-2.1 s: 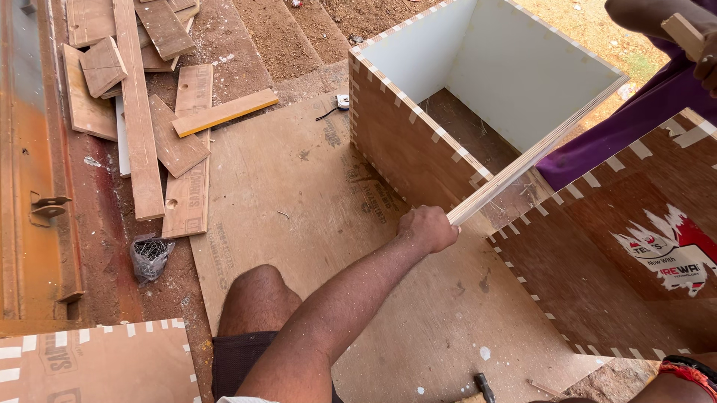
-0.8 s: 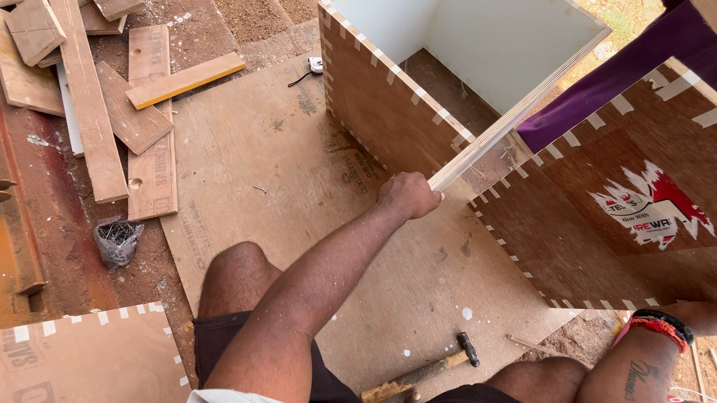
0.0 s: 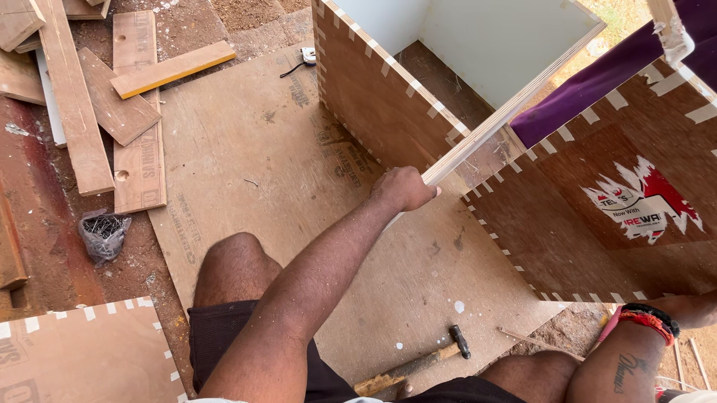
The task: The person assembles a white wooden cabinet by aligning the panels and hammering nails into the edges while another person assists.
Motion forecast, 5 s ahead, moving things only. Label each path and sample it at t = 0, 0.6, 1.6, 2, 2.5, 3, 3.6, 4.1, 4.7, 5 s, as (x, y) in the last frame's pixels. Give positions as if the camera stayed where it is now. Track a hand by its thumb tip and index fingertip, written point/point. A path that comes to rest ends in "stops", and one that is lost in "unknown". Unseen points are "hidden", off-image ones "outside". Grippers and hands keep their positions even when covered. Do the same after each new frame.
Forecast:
right hand: outside outside outside outside outside outside outside outside outside/(694, 299) outside

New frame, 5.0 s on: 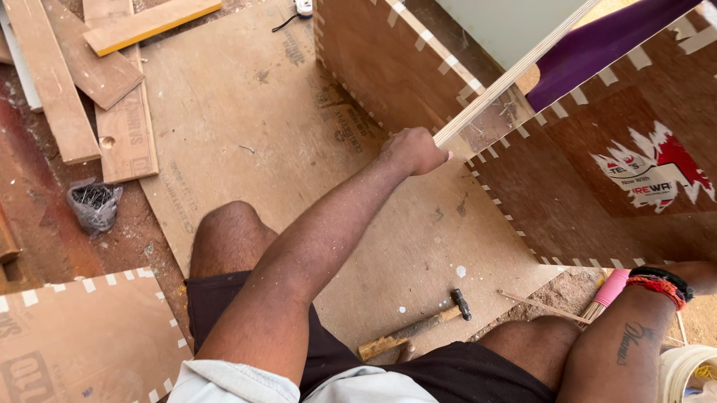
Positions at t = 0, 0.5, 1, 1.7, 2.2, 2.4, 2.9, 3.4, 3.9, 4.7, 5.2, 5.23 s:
right hand: outside outside outside (703, 261)/(666, 271) outside outside outside outside outside outside outside outside

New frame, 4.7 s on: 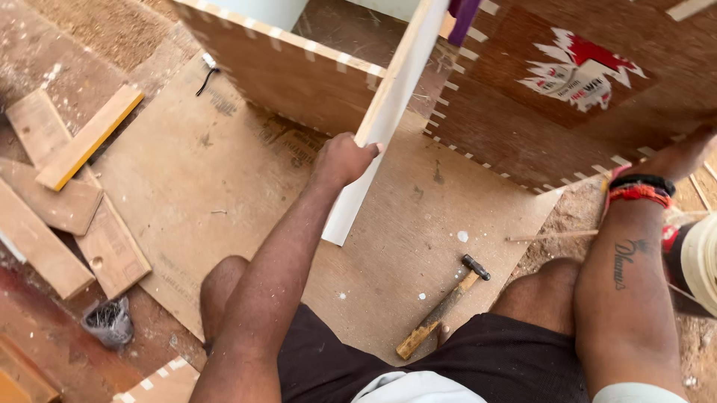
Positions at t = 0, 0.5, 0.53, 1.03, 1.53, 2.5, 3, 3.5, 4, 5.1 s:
brown plywood panel with red and white sticker: (560, 76) (546, 76) (549, 77) (547, 79) (554, 76) (556, 71) (551, 89) (545, 108) (558, 93) (560, 92)
right hand: outside/(711, 117) outside/(702, 107) outside/(702, 110) outside/(711, 114) outside outside/(712, 105) unknown

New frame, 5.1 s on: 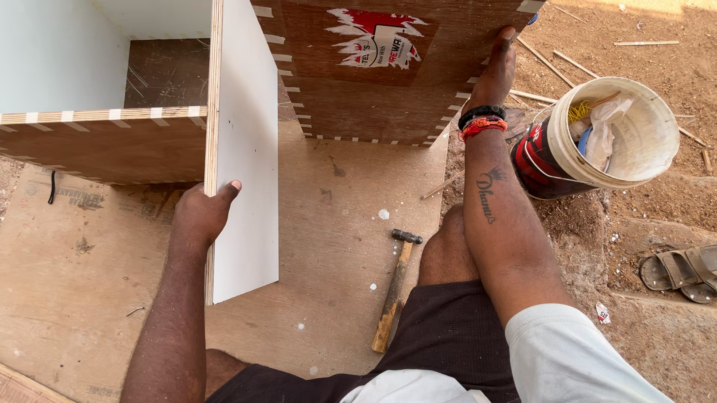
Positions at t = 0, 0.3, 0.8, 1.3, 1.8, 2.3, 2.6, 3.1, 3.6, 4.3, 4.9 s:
brown plywood panel with red and white sticker: (381, 58) (384, 52) (389, 56) (373, 188) (202, 289) outside outside (44, 362) outside (50, 374) (75, 323)
left hand: (236, 183)/(225, 196) (235, 183)/(224, 193) (234, 178)/(184, 139) (285, 274)/(269, 247) (24, 314)/(26, 291) outside outside (25, 366)/outside (96, 384)/(17, 390) outside outside
right hand: (511, 39)/(498, 32) (516, 20)/(496, 40) (529, 18)/(517, 27) (542, 137)/(527, 105) (381, 236)/(358, 184) (289, 292)/(288, 273) (277, 376)/(286, 339) (300, 356)/(313, 332) (89, 399)/(93, 356) (149, 353)/(165, 356) (172, 299)/(187, 283)

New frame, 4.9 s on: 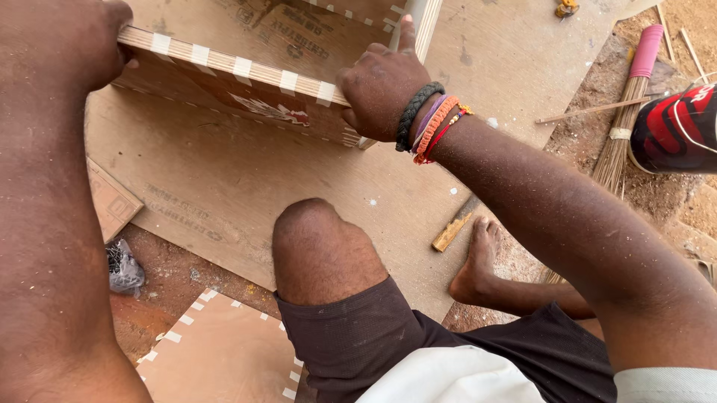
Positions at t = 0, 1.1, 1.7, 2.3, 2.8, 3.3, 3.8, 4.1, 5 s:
brown plywood panel with red and white sticker: (230, 95) (162, 62) (164, 63) (164, 60) (156, 61) (196, 65) (209, 81) (212, 76) (164, 51)
left hand: (122, 53)/(106, 27) (341, 124)/(325, 76) (386, 129)/(367, 101) (383, 123)/(364, 103) (384, 132)/(365, 100) unknown
right hand: (348, 109)/(366, 99) (378, 124)/(387, 96) (380, 126)/(388, 80) (381, 114)/(386, 76) (376, 121)/(390, 85) (382, 120)/(398, 99) (386, 120)/(396, 100) (388, 117)/(399, 103) (400, 130)/(420, 49)

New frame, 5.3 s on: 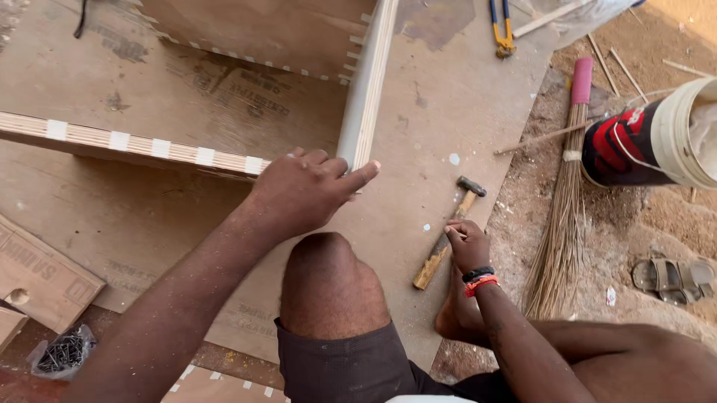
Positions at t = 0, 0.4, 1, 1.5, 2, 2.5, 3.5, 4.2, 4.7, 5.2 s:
brown plywood panel with red and white sticker: (157, 157) (181, 167) (149, 163) (178, 159) stops
hammer with wooden handle: (445, 237) (453, 226) (462, 192) (441, 163) (443, 163) (439, 164) (428, 155) (509, 129) outside (603, 392)
small bunch of nails: hidden hidden hidden hidden hidden hidden (80, 328) (219, 373) outside (457, 236)
left hand: (353, 199)/(374, 165) (350, 195)/(368, 167) (353, 191)/(371, 167) (341, 188)/(354, 159) (90, 336)/(73, 350) (83, 352)/(79, 356) (59, 342)/(67, 335) (184, 311)/(200, 300) outside (463, 239)/(468, 264)
right hand: (444, 226)/(450, 222) (430, 251)/(449, 250) (455, 209)/(461, 207) (461, 167)/(469, 152) (469, 172)/(478, 148) (468, 175)/(478, 153) (457, 174)/(458, 141) (512, 151)/(504, 123) (716, 305)/(705, 274) outside

